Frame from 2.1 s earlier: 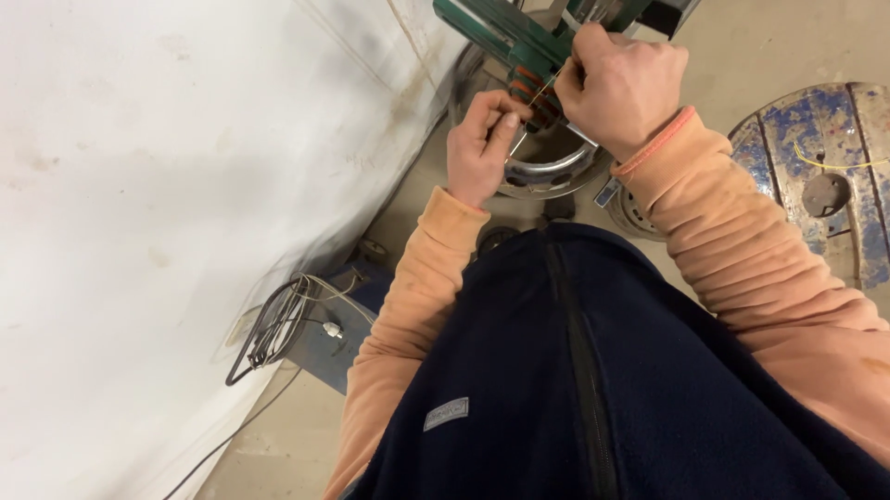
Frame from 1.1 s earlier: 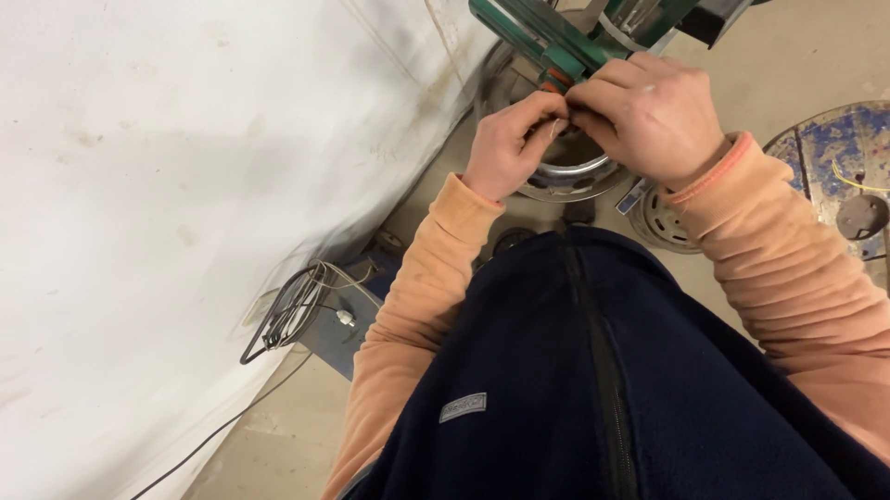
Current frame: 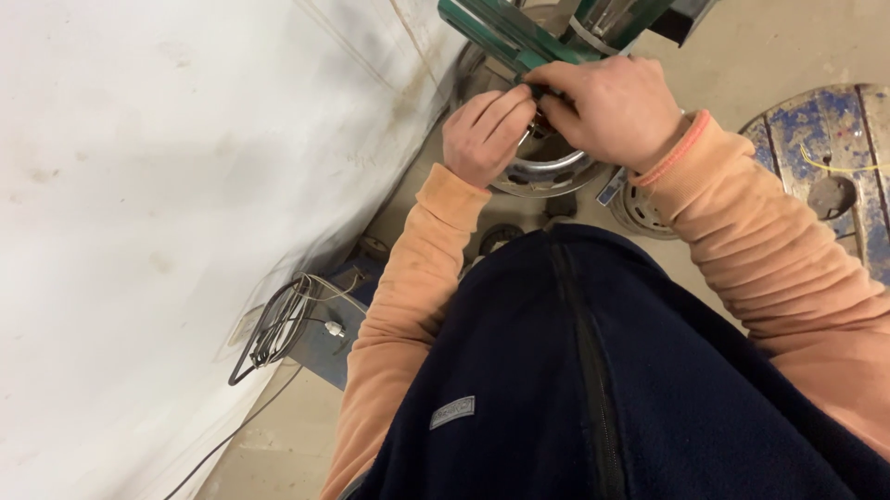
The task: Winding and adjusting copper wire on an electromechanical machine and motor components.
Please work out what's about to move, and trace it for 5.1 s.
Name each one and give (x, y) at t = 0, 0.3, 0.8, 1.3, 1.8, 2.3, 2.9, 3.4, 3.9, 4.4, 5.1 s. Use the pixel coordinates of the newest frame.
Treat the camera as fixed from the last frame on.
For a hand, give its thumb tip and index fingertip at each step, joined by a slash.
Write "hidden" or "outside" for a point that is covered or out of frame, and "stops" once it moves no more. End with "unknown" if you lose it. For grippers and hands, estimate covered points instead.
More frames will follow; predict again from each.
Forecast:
yellow string: (843, 168) (843, 168) (843, 168) (843, 168) (843, 168) (843, 168) (843, 168) (843, 168) (843, 168) (860, 162) (833, 225)
left hand: (521, 109)/(528, 99) (522, 104)/(528, 99) (516, 131)/(518, 124) (512, 143)/(510, 132) (499, 357)/(523, 362) (661, 391)/(707, 377) (712, 205)/(711, 204) (733, 201)/(731, 195) (710, 204)/(707, 200) (709, 207)/(708, 202) (690, 294)/(692, 286)
right hand: (543, 98)/(535, 76) (542, 98)/(547, 86) (591, 65)/(602, 69) (567, 89)/(581, 89) (567, 252)/(568, 244) (642, 251)/(642, 240) (762, 216)/(748, 222) (786, 179)/(780, 196) (863, 175)/(865, 165) (874, 189)/(884, 190) (850, 230)/(844, 230)

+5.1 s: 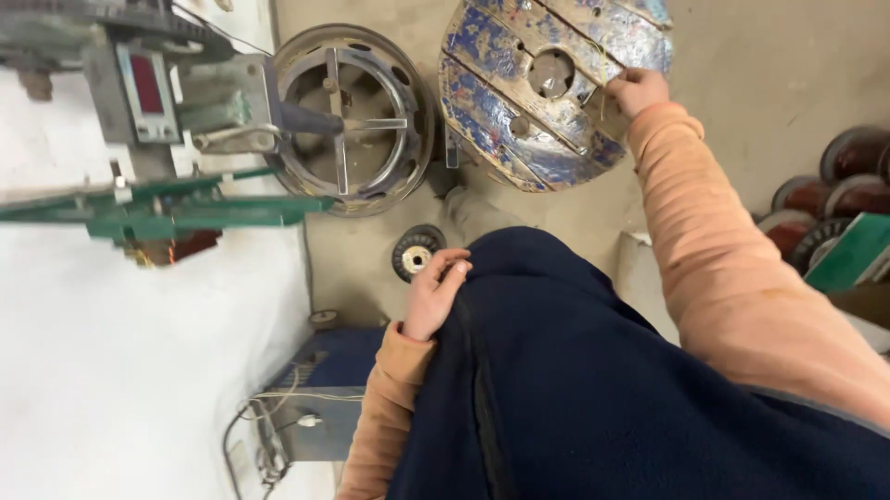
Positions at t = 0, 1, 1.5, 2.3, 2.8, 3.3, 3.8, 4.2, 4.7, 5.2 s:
yellow string: (601, 92) (628, 124) (629, 120) (689, 122) (662, 131) (639, 138) (651, 154) (669, 161) (644, 212) (679, 262)
left hand: (464, 267)/(468, 255) (621, 145)/(607, 138) (609, 107)/(615, 104) (707, 120)/(692, 125) (659, 133)/(650, 124) (654, 144)/(647, 135) (666, 174)/(650, 172) (679, 168)/(678, 138) (645, 213)/(639, 214) (655, 248)/(651, 248)
right hand: (612, 89)/(615, 88) (637, 115)/(622, 102) (667, 134)/(661, 123) (699, 102)/(705, 119) (656, 124)/(646, 125) (659, 132)/(648, 134) (676, 162)/(669, 172) (702, 155)/(695, 164) (690, 211)/(684, 215) (739, 237)/(725, 222)

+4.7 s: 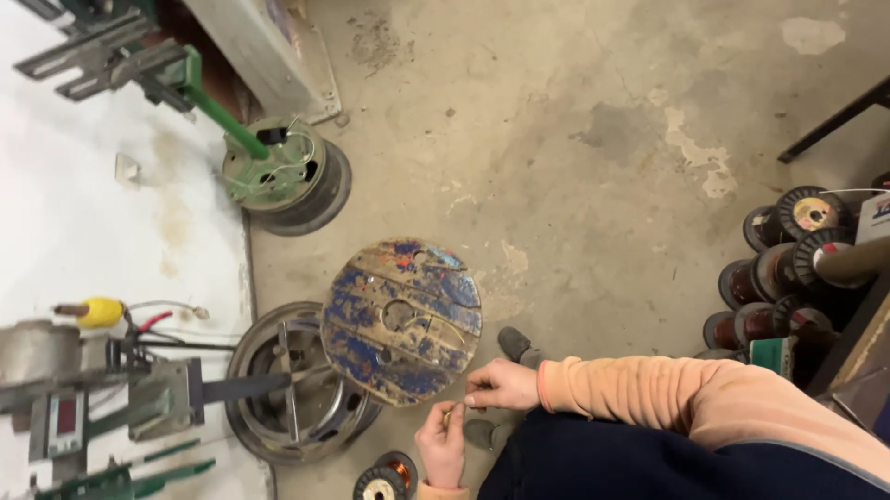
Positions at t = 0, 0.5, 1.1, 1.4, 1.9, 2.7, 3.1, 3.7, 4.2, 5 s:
yellow string: (456, 407) (472, 451) outside outside outside outside outside outside outside outside
left hand: (460, 408)/(459, 409) (454, 440)/(457, 440) outside outside outside outside outside outside outside outside
right hand: (468, 402)/(475, 404) (475, 419)/(463, 410) (496, 498)/outside outside outside outside outside outside outside (492, 416)/(491, 416)

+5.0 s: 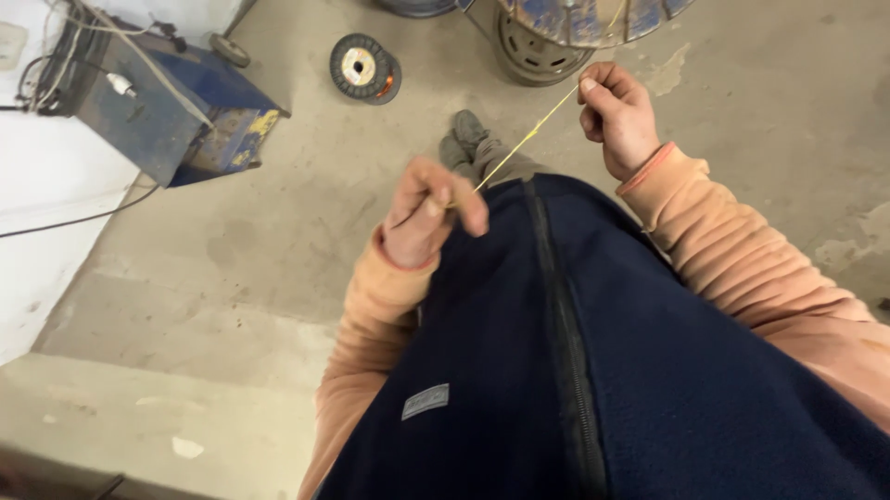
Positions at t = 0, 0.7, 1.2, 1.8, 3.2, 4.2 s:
yellow string: (531, 133) (551, 115) (581, 119) (542, 134) (552, 119) (345, 58)
left hand: (439, 203)/(443, 197) (509, 157)/(508, 107) (465, 150)/(472, 141) (484, 164)/(495, 160) (483, 174)/(488, 176) (305, 54)/(346, 54)
right hand: (586, 84)/(583, 84) (568, 120)/(570, 112) (594, 116)/(597, 111) (593, 120)/(599, 114) (631, 63)/(635, 62) unknown

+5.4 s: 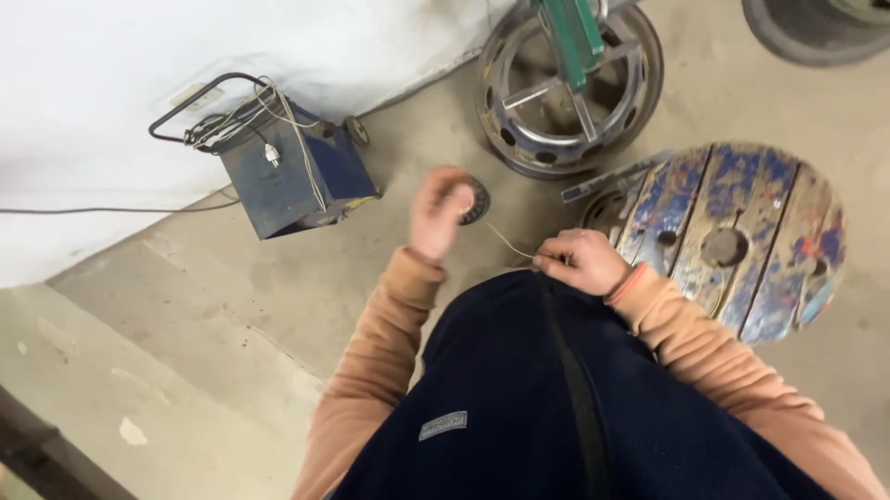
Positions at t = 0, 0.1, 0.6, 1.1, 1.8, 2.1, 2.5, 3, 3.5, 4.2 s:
yellow string: (512, 246) (541, 240) (592, 180) outside outside outside outside outside outside outside
thin copper wire piece: hidden hidden hidden (633, 58) (635, 78) (650, 92) (692, 184) (728, 264) hidden hidden
left hand: (467, 195)/(467, 180) (542, 209)/(544, 187) (582, 182)/(584, 179) outside outside outside outside outside outside outside
right hand: (538, 266)/(542, 263) (552, 254)/(552, 249) (605, 186)/(607, 185) (646, 40)/(645, 48) (666, 58)/(666, 67) (675, 77)/(673, 86) (726, 142)/(723, 151) (742, 253)/(746, 248) (719, 209)/(726, 196) (723, 215)/(730, 210)

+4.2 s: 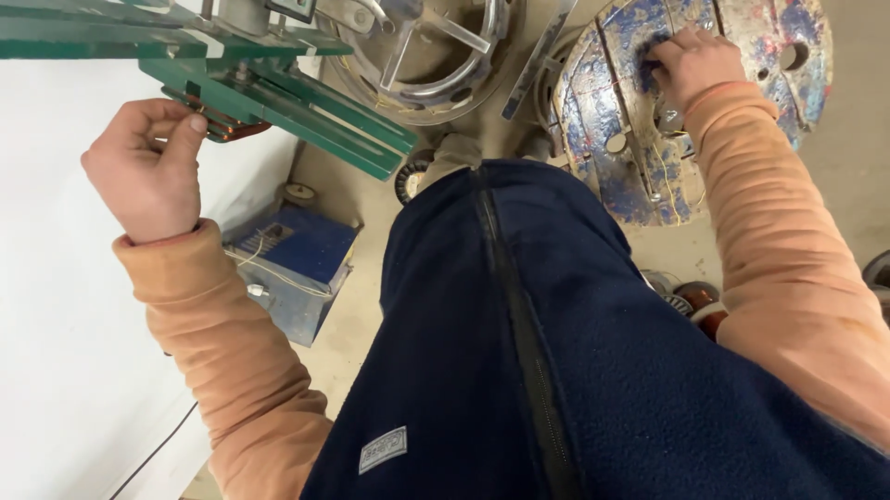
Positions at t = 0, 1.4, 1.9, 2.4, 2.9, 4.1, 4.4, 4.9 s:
yellow string: (199, 111) (182, 112) (169, 110) (187, 112) (186, 117) (180, 116) (166, 109) (164, 108)
thin copper wire piece: hidden (271, 166) (205, 133) (247, 130) (249, 122) (165, 115) (102, 110) (127, 115)
left hand: (197, 122)/(188, 118) (185, 115)/(170, 113) (180, 120)/(150, 107) (195, 122)/(170, 113) (196, 133)/(173, 123) (190, 133)/(169, 123) (182, 130)/(154, 118) (179, 124)/(152, 114)
right hand: (657, 71)/(661, 61) (301, 189)/(280, 174) (242, 152)/(204, 141) (281, 160)/(247, 140) (281, 159)/(248, 131) (196, 158)/(154, 110) (131, 140)/(85, 103) (150, 125)/(107, 102)

